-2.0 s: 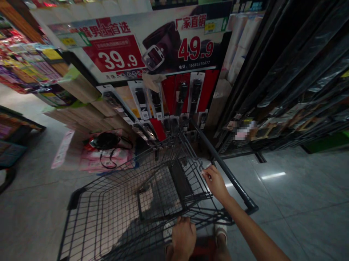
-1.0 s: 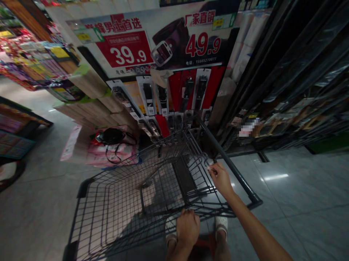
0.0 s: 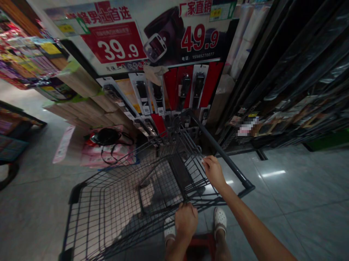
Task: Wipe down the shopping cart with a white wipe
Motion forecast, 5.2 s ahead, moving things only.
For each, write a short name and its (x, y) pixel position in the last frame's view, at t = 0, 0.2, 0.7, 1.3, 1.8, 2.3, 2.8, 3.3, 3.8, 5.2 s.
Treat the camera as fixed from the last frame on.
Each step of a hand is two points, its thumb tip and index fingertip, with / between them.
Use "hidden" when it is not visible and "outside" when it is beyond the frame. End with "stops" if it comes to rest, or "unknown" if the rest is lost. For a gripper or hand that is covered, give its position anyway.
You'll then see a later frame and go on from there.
dark wire shopping cart: (157, 187) (157, 185) (157, 184) (158, 183) (154, 190) (154, 194) (153, 198) (154, 206) (151, 205) (152, 201)
small white wipe: (204, 160) (204, 160) (215, 175) (210, 167) (211, 194) (249, 217) (238, 186) (259, 221) (262, 232) (237, 230)
left hand: (191, 207)/(192, 210) (190, 202)/(191, 207) (191, 199)/(192, 202) (189, 203)/(190, 207) (182, 222)/(186, 226) unknown
right hand: (205, 162)/(200, 162) (205, 161)/(200, 161) (219, 176)/(213, 176) (212, 168)/(207, 168) (217, 196)/(209, 195) (255, 222)/(248, 211) (240, 187)/(234, 186) (266, 228)/(256, 219) (267, 234)/(258, 228) (246, 235)/(232, 231)

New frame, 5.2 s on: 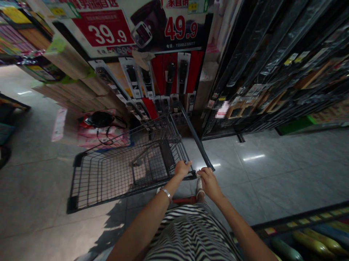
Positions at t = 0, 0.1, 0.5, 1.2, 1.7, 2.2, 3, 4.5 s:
dark wire shopping cart: (142, 162) (142, 163) (146, 164) (150, 165) (155, 164) (156, 164) (157, 164) (159, 163)
small white wipe: (198, 173) (200, 172) (216, 166) (191, 180) (173, 183) (191, 176) hidden hidden
left hand: (190, 163)/(186, 163) (190, 163)/(186, 163) (158, 189)/(157, 187) (163, 196)/(161, 192) (169, 193)/(167, 189) unknown
right hand: (202, 175)/(195, 174) (204, 175)/(197, 173) (218, 167)/(214, 164) (194, 182)/(189, 180) (176, 185)/(173, 186) (192, 178)/(190, 177) (169, 193)/(164, 192) (171, 189)/(166, 191)

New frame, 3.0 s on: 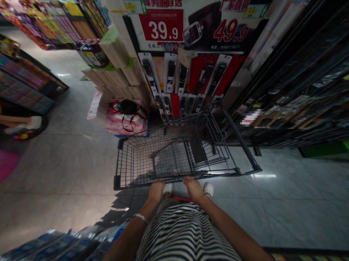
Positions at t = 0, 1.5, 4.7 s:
left hand: (168, 188)/(166, 185) (150, 189)/(155, 188) (137, 178)/(139, 176)

